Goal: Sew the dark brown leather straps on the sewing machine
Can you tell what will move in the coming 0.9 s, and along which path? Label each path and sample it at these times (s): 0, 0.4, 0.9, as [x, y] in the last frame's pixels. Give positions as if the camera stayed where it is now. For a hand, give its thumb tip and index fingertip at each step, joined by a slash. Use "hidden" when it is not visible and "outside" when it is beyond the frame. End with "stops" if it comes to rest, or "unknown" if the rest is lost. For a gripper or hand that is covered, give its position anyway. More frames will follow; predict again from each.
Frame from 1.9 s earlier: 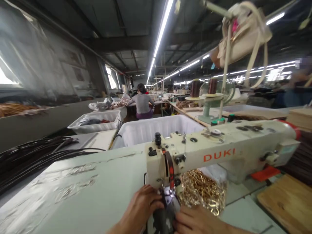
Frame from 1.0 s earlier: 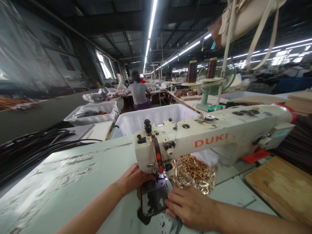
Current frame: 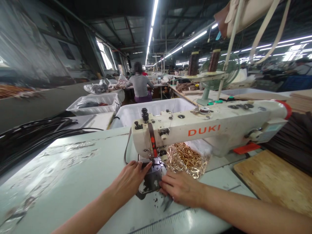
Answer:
dark brown leather strap with gold clasp: [128, 148] [124, 172] [151, 201]
left hand: [138, 174]/[151, 163] [144, 168]/[150, 169] [161, 215]/[153, 169]

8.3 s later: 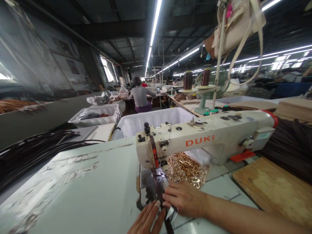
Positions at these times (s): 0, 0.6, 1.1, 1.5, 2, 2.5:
dark brown leather strap with gold clasp: [162, 201] [160, 194] [157, 185] [158, 184] [155, 179] [154, 175]
left hand: [160, 229]/[163, 211] [160, 225]/[161, 201] [153, 193]/[159, 188] [150, 193]/[157, 189] [150, 180]/[156, 177] [149, 174]/[152, 172]
right hand: [165, 204]/[166, 200] [164, 204]/[166, 199] [165, 197]/[168, 195] [163, 204]/[167, 193] [162, 202]/[166, 195] [162, 200]/[167, 196]

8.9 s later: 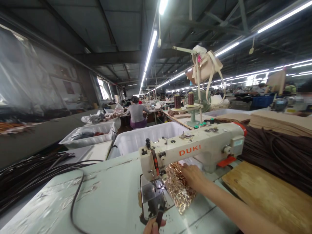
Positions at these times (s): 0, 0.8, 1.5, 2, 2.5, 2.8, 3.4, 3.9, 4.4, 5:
dark brown leather strap: hidden hidden outside outside outside outside outside [81, 218] [86, 207] [105, 184]
gold swivel clasp: hidden [175, 196] [163, 224] outside outside [164, 232] [166, 221] hidden hidden hidden
small thread snips: hidden [190, 194] outside outside [183, 213] [174, 229] [176, 218] [164, 200] hidden hidden
right hand: [187, 176]/[183, 176] [177, 197]/[177, 198] [168, 232]/outside outside [170, 231]/[177, 228] outside [167, 225]/[169, 232] [159, 203]/[162, 209] [160, 200]/[160, 202] [163, 198]/[160, 200]

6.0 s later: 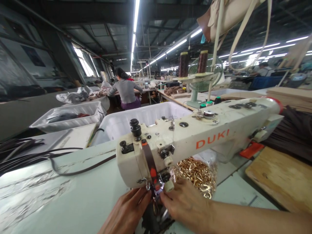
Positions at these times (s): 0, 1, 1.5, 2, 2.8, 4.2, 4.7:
dark brown leather strap: [76, 173] [72, 176] [73, 173] [73, 170] [106, 158] [106, 157] [161, 215]
gold swivel clasp: [155, 207] [153, 200] hidden hidden hidden hidden hidden
right hand: [167, 199]/[164, 200] [169, 192]/[164, 194] unknown

